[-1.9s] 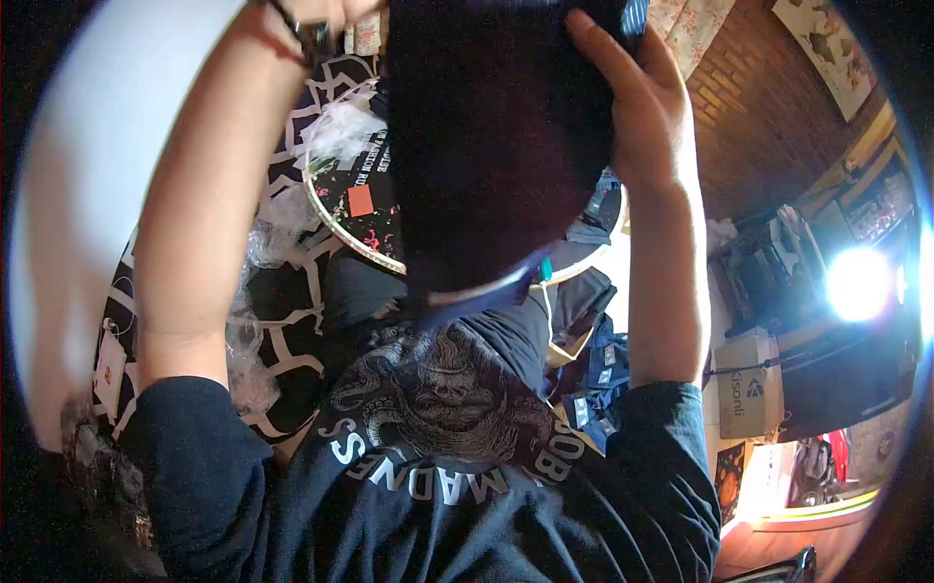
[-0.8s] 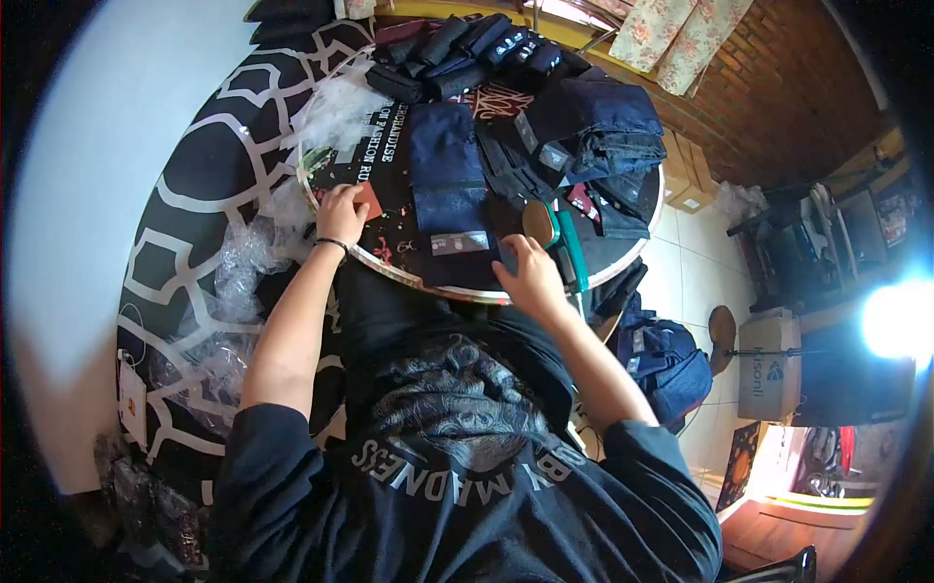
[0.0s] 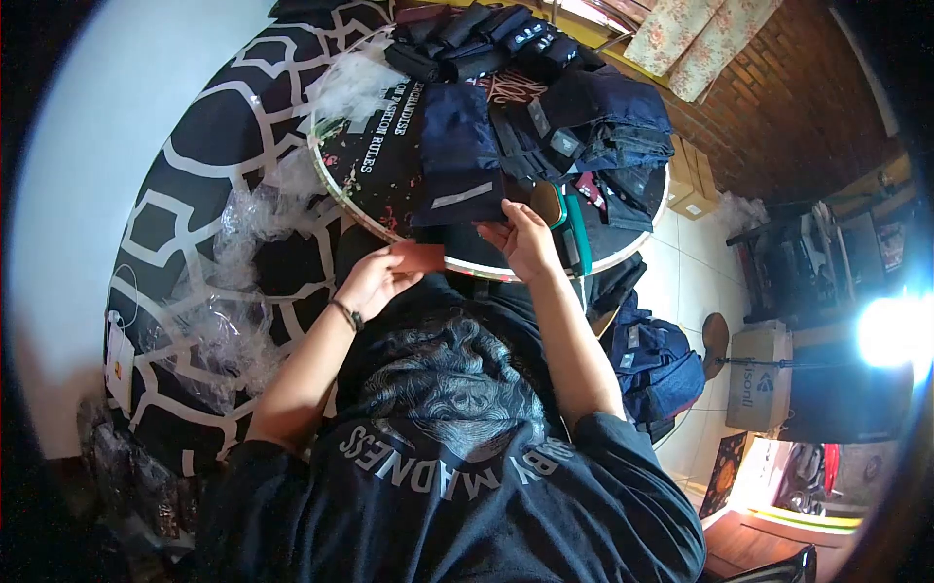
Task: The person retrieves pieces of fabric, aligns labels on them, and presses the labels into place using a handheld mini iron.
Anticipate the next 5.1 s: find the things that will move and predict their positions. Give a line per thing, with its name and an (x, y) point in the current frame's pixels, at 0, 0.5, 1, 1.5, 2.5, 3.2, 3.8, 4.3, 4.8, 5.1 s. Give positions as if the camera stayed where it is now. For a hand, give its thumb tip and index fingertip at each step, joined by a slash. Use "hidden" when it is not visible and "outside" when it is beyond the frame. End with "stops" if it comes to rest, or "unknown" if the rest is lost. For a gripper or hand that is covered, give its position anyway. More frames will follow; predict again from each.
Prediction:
navy fabric piece with label: (458, 154) (461, 164) (460, 165) (456, 171) stops
left hand: (395, 249)/(412, 245) (421, 192)/(449, 203) (431, 195)/(447, 200) (432, 205)/(441, 205) (430, 200)/(441, 203) (430, 205)/(440, 208) (433, 206)/(444, 206) (431, 215)/(440, 215) (427, 208)/(437, 211) (421, 207)/(438, 213)
right hand: (508, 202)/(502, 209) (510, 226)/(498, 230) (506, 232)/(501, 236) (480, 211)/(486, 219) (484, 216)/(480, 221) (482, 209)/(482, 214) (478, 211)/(483, 213) (483, 212)/(484, 216) (557, 220)/(578, 208) (563, 240)/(585, 230)

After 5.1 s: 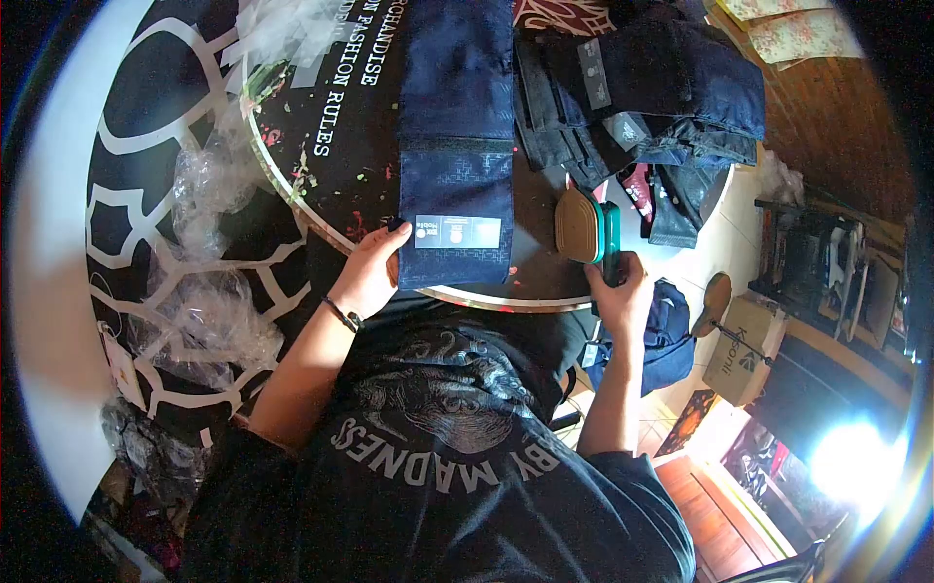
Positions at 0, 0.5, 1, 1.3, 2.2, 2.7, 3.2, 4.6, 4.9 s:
teal handheld mini iron: (594, 233) (536, 241) (445, 241) (442, 240) hidden hidden hidden (443, 233) (430, 227)
left hand: (400, 224)/(425, 229) (394, 219)/(418, 215) (381, 214)/(411, 215) (412, 228)/(428, 230) stops
right hand: (589, 271)/(619, 257) (536, 279)/(567, 250) (452, 275)/(479, 231) (450, 275)/(477, 233) unknown

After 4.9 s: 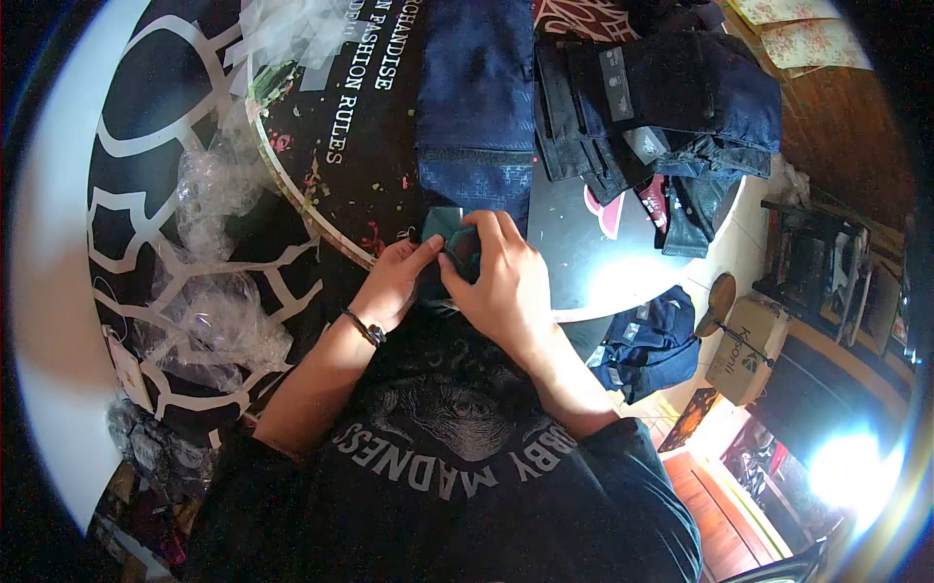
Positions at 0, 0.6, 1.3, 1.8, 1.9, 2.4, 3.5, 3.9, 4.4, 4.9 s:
teal handheld mini iron: (452, 245) (459, 245) (583, 249) (556, 265) (541, 260) (495, 247) stops
left hand: (435, 235)/(447, 245) (435, 236)/(450, 243) (442, 252)/(456, 246) (436, 253)/(458, 241) (434, 252)/(459, 241) (424, 255)/(449, 242) (435, 248)/(455, 248) stops
right hand: (448, 257)/(476, 223) (456, 263)/(482, 223) (575, 261)/(592, 246) (549, 280)/(575, 257) (537, 278)/(568, 248) (494, 266)/(523, 230) (492, 265)/(515, 227) stops

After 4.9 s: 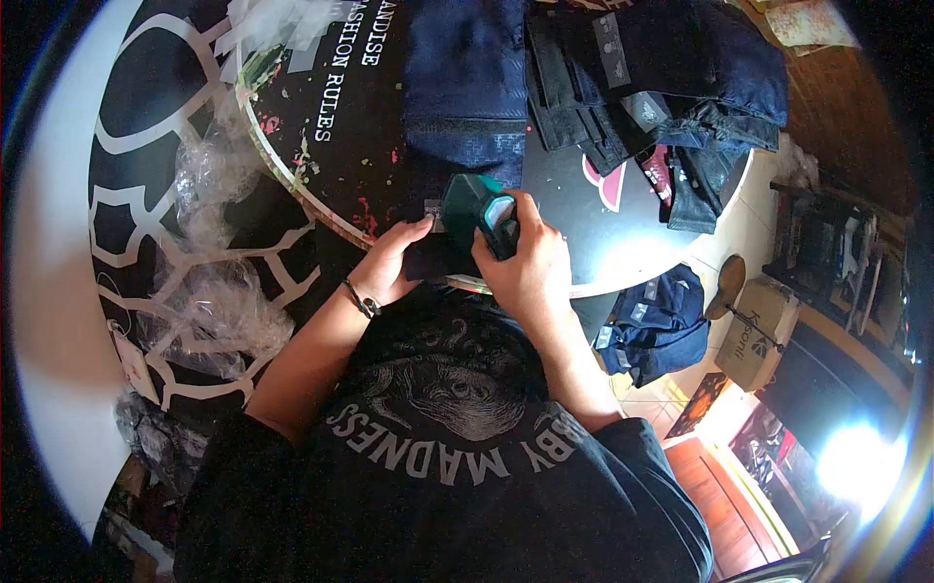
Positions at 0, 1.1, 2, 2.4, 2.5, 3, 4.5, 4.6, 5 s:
teal handheld mini iron: (482, 213) (483, 213) (484, 217) (496, 220) (538, 214) (569, 230) (518, 221) stops
left hand: (421, 220)/(445, 218) (421, 212)/(454, 214) (424, 217)/(452, 216) (441, 253)/(458, 224) (438, 258)/(456, 224) (420, 241)/(463, 221) (386, 192)/(476, 207) stops
right hand: (484, 233)/(506, 200) (488, 240)/(515, 205) (487, 243)/(515, 209) (500, 236)/(529, 216) (535, 230)/(559, 222) (563, 246)/(588, 233) (516, 248)/(545, 212) stops

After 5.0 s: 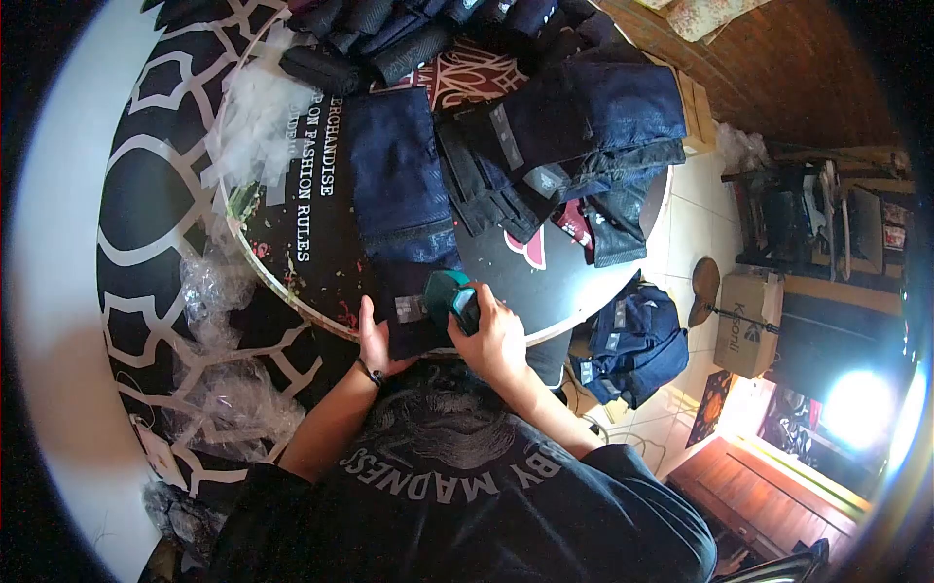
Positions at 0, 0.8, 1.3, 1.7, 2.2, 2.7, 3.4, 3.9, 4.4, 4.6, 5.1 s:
navy fabric piece with label: (403, 222) (403, 221) (403, 221) (404, 223) (405, 228) (401, 222) (396, 215) (393, 183) (437, 169) stops
small orange rectangular pad: hidden hidden hidden hidden hidden (317, 293) (310, 267) (305, 248) stops
teal handheld mini iron: (452, 300) (452, 299) (452, 300) (452, 304) (551, 286) (553, 275) (554, 276) (558, 270) (568, 286) stops
black fabric piece with label: hidden hidden hidden hidden hidden hidden hidden (633, 259) (633, 259) (633, 259) (614, 242)
left hand: (357, 294)/(428, 293) (360, 293)/(427, 294) (359, 294)/(426, 294) (361, 295)/(426, 292) (370, 307)/(400, 298) (301, 293)/(289, 278) (371, 130)/(351, 126) (388, 52)/(376, 29) (515, 141)/(512, 105) (520, 273)/(513, 236) (509, 284)/(478, 248)
right hand: (457, 319)/(473, 288) (454, 317)/(471, 288) (455, 318)/(470, 290) (456, 321)/(471, 294) (553, 279)/(559, 272) (567, 268)/(582, 256) (573, 271)/(589, 254) (582, 276)/(598, 257) (630, 305)/(631, 304) (575, 289)/(575, 284) (552, 274)/(554, 280)

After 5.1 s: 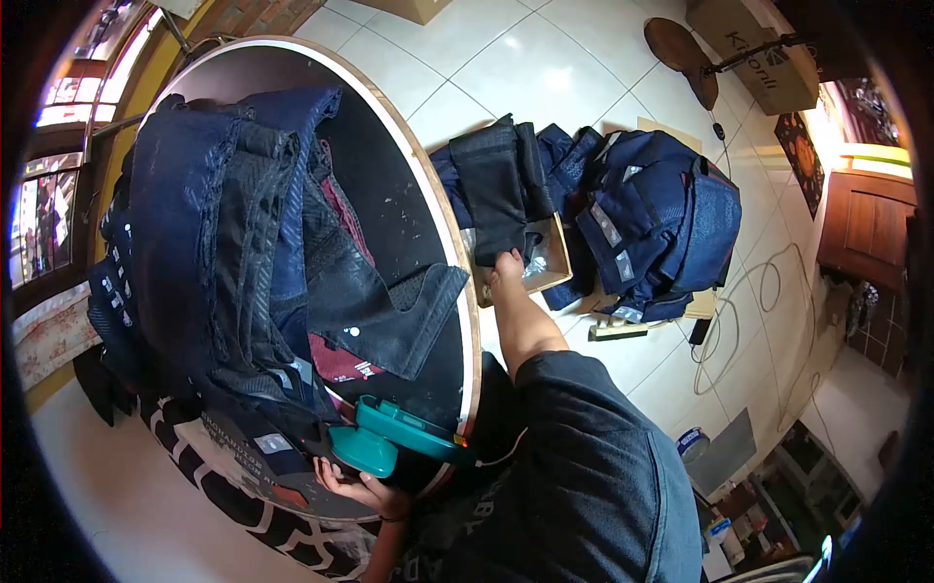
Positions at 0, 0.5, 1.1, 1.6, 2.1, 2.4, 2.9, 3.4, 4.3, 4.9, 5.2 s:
black fabric piece with label: (492, 189) (492, 192) (663, 506) outside outside outside outside hidden outside (296, 557) (284, 489)
left hand: (359, 471)/(319, 461) (360, 477)/(319, 465) (345, 506)/(312, 482) outside unknown
right hand: (499, 254)/(511, 248) (498, 242)/(512, 247) (768, 393)/(774, 334) unknown

